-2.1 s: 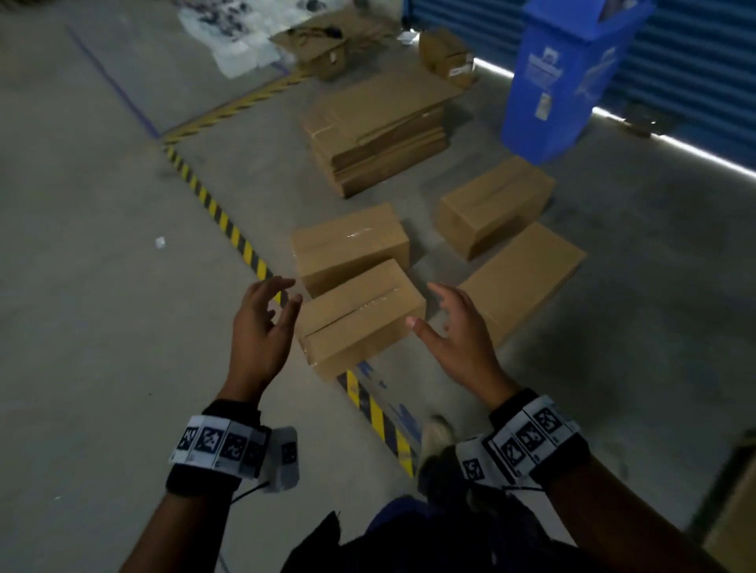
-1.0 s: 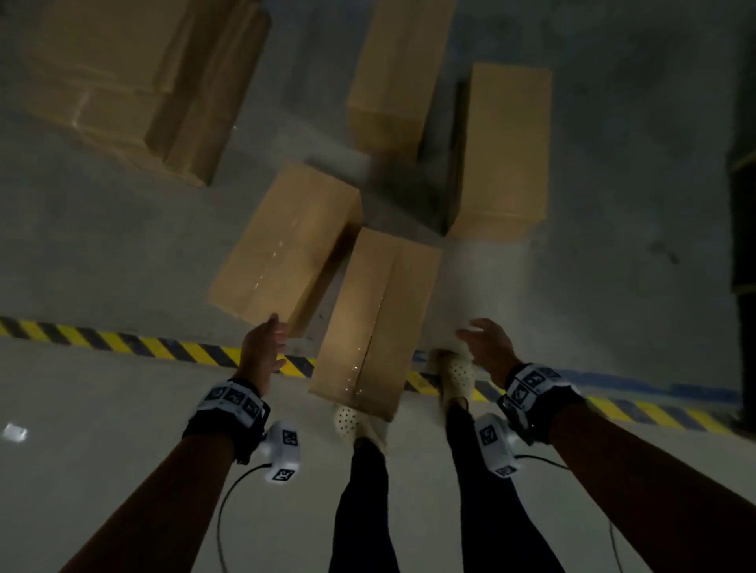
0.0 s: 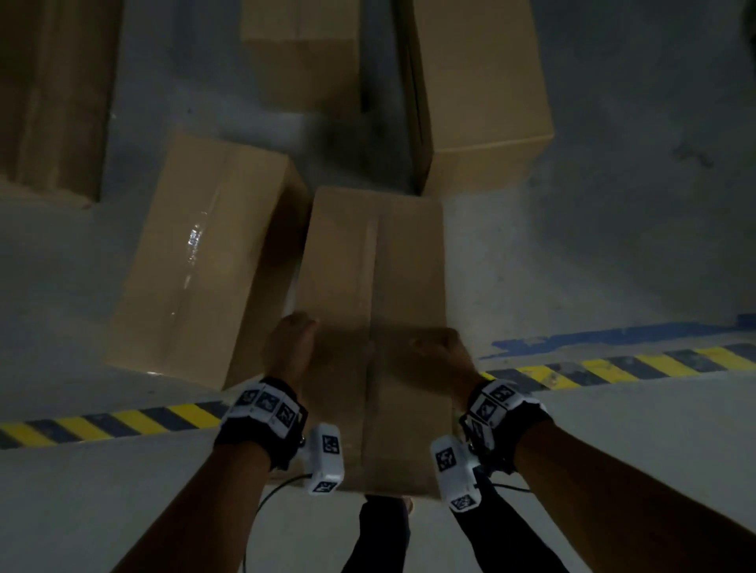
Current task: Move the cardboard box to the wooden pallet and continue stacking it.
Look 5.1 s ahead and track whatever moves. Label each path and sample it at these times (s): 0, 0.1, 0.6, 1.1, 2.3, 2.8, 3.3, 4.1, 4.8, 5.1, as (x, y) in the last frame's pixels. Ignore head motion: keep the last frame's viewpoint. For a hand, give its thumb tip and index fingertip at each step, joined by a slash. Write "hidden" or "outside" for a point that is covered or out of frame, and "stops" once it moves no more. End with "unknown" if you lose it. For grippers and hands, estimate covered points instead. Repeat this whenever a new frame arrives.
right hand: (408, 342)/(423, 342) (431, 343)/(451, 330) unknown

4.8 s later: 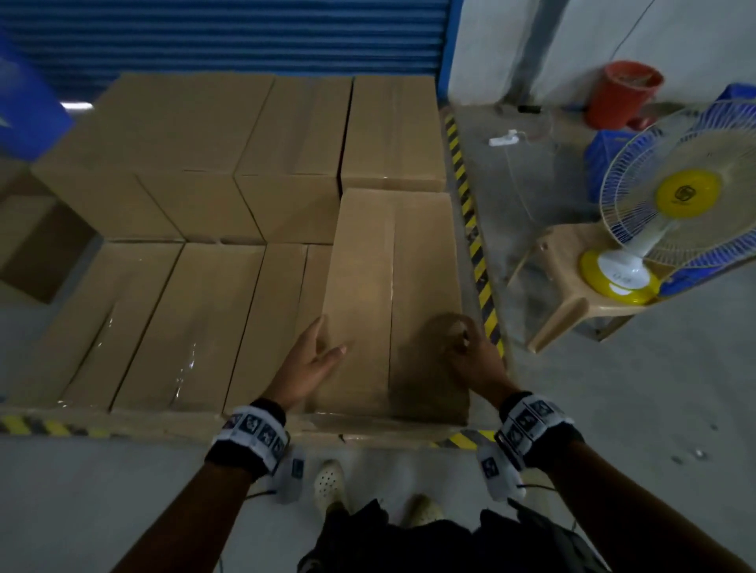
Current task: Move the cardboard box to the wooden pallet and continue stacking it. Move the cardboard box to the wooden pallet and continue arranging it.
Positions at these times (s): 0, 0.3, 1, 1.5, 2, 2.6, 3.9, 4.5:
taped brown cardboard box: (392, 301) (397, 298) (401, 285) (398, 283) (400, 288) (400, 288) hidden hidden
left hand: (347, 345)/(325, 312) (354, 374)/(323, 337) (349, 345)/(329, 319) (349, 345)/(329, 319) (337, 329)/(309, 294) outside outside outside
right hand: (451, 347)/(460, 316) (453, 366)/(469, 331) (455, 347)/(471, 314) (441, 350)/(463, 316) (397, 339)/(422, 300) outside/(1, 433) outside outside

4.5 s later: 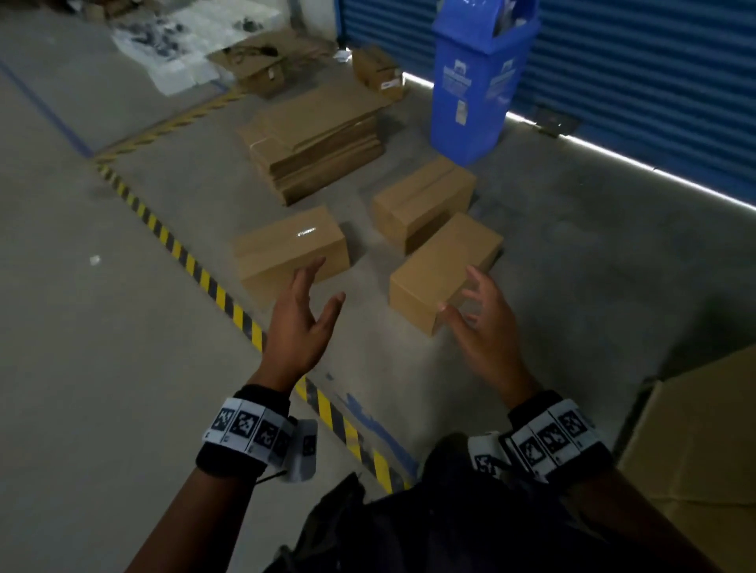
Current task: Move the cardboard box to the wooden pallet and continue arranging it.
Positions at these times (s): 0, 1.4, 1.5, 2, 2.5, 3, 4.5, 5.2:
taped brown cardboard box: (445, 269) (445, 269) (445, 269) (467, 272) (480, 295) (526, 250) outside hidden
left hand: (339, 295)/(323, 261) (416, 229)/(414, 230) (418, 239)/(417, 240) (457, 250)/(460, 253) (464, 270)/(460, 273) (513, 206)/(506, 201) outside unknown
right hand: (442, 306)/(470, 267) (455, 251)/(462, 250) (453, 263)/(461, 258) (479, 272)/(482, 278) (498, 282)/(508, 297) (546, 243)/(561, 256) outside unknown

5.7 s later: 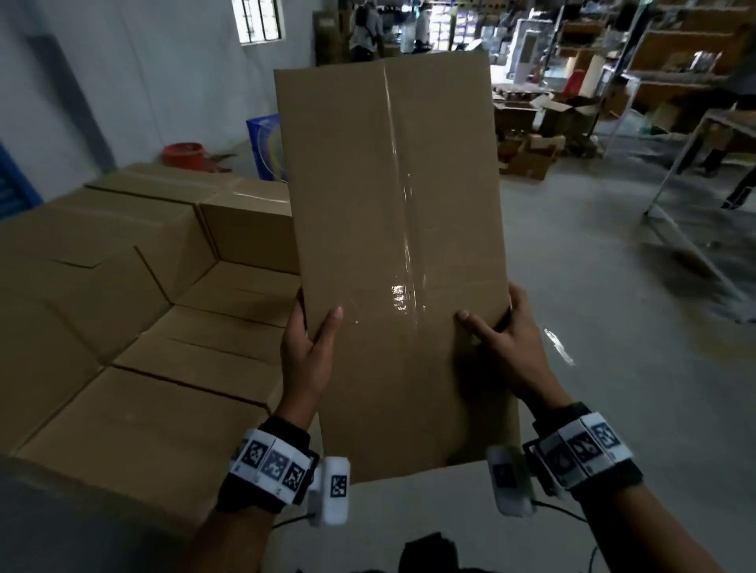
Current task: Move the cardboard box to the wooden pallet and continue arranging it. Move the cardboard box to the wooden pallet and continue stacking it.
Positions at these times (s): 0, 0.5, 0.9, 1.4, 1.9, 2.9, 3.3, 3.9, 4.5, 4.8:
taped brown cardboard box: (404, 269) (338, 256) (279, 255) (259, 277) (244, 286) (239, 267) stops
left hand: (335, 309)/(318, 285) (324, 272)/(296, 260) (274, 247)/(242, 252) (255, 239)/(229, 254) (242, 249)/(226, 263) (318, 241)/(282, 247) (320, 234)/(284, 247) (321, 249)/(284, 249) (282, 198)/(251, 195) (314, 170)/(281, 161)
right hand: (460, 315)/(490, 283) (410, 248)/(414, 228) (332, 215)/(332, 206) (293, 222)/(292, 220) (280, 225)/(274, 222) (328, 237)/(306, 222) (325, 238)/(304, 219) (326, 240)/(303, 223) (306, 195)/(293, 176) (334, 162)/(315, 143)

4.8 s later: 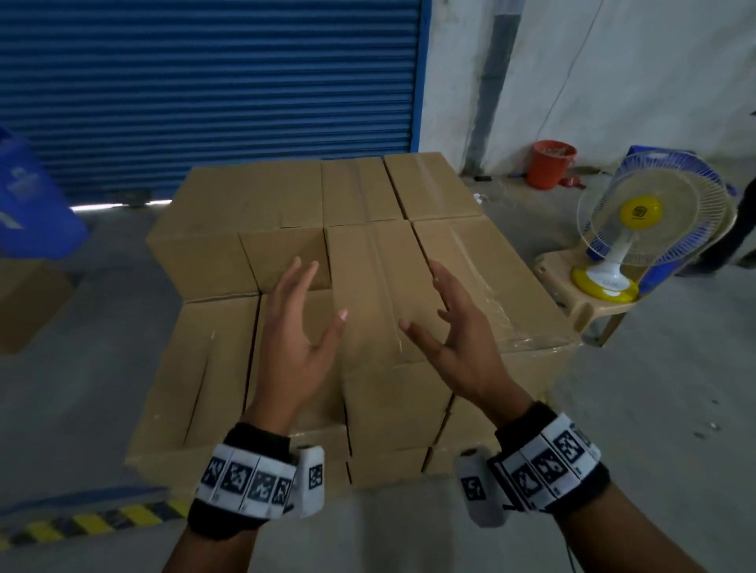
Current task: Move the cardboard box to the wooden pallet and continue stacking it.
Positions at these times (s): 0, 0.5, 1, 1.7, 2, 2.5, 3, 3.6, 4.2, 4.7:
left hand: (343, 306)/(315, 261) (177, 566)/(141, 500) outside outside outside outside outside outside outside outside
right hand: (403, 316)/(435, 259) (302, 524)/(325, 423) outside outside outside outside outside outside outside outside

